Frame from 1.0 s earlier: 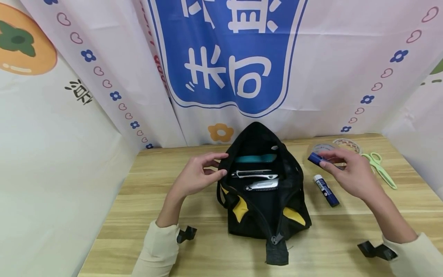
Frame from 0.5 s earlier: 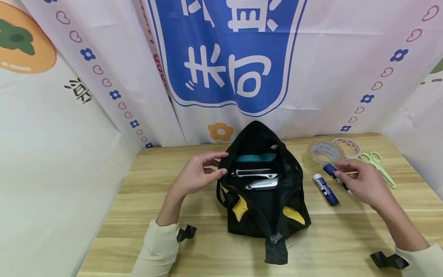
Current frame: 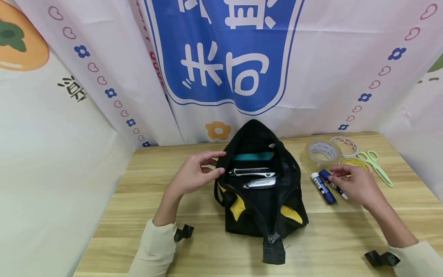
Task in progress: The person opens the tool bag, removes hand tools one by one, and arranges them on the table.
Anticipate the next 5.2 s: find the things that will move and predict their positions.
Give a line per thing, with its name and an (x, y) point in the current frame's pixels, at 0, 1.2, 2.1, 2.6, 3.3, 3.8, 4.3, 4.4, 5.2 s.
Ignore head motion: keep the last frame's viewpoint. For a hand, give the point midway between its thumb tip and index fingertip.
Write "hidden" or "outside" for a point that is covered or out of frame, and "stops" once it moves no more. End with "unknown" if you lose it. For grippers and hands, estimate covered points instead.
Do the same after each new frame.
silver utility knife: (261, 183) (261, 183) (261, 183) (261, 183) (261, 183) (253, 185) (253, 181) (251, 178) (277, 163)
right hand: (322, 175) (314, 167) (262, 162) (247, 166) (243, 176) (243, 185) (242, 182) (240, 176) (253, 150)

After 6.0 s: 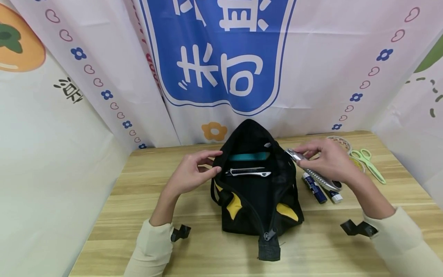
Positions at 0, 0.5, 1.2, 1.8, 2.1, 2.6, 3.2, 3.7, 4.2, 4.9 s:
silver utility knife: (314, 172) (340, 183) (357, 196) (356, 200) (345, 195) stops
right hand: (289, 157) (315, 167) (332, 181) (332, 185) (331, 183) (318, 170) (289, 151) (265, 144) (243, 153) (236, 160)

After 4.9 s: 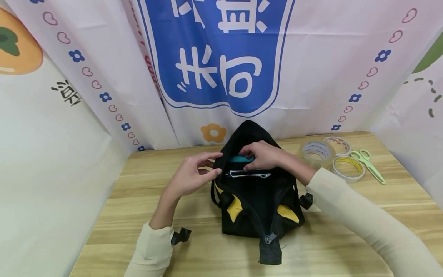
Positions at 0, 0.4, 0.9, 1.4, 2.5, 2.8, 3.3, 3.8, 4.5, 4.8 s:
black and white utility knife: (248, 174) (248, 174) (239, 174) (241, 173) (276, 159) (295, 161) (326, 166) (354, 181) (366, 191) (365, 194)
right hand: (235, 162) (232, 166) (232, 173) (236, 173) (262, 158) (281, 159) (311, 162) (337, 173) (349, 183) (348, 187)

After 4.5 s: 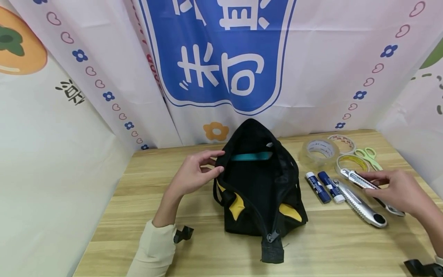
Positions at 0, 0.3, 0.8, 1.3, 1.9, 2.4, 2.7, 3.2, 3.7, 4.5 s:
black and white utility knife: (370, 190) (369, 194) (365, 197) stops
teal utility knife: (252, 156) (252, 156) (252, 156) (252, 156) (252, 156) (252, 156) (252, 156) (252, 156) (252, 156) (239, 158)
right hand: (353, 182) (352, 185) (349, 185) (332, 171) (301, 154) (287, 145) (273, 142) (251, 145) (238, 150) (235, 155)

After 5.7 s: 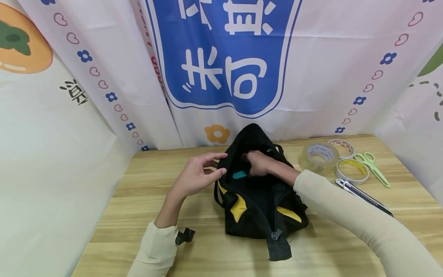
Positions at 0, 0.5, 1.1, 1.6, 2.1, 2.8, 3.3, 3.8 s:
teal utility knife: (242, 174) (241, 172) (249, 162) (268, 164) (300, 164) (350, 172) (373, 183) hidden
right hand: (240, 170) (238, 173) (237, 162) (254, 163) (286, 163) (333, 167) (358, 177) unknown

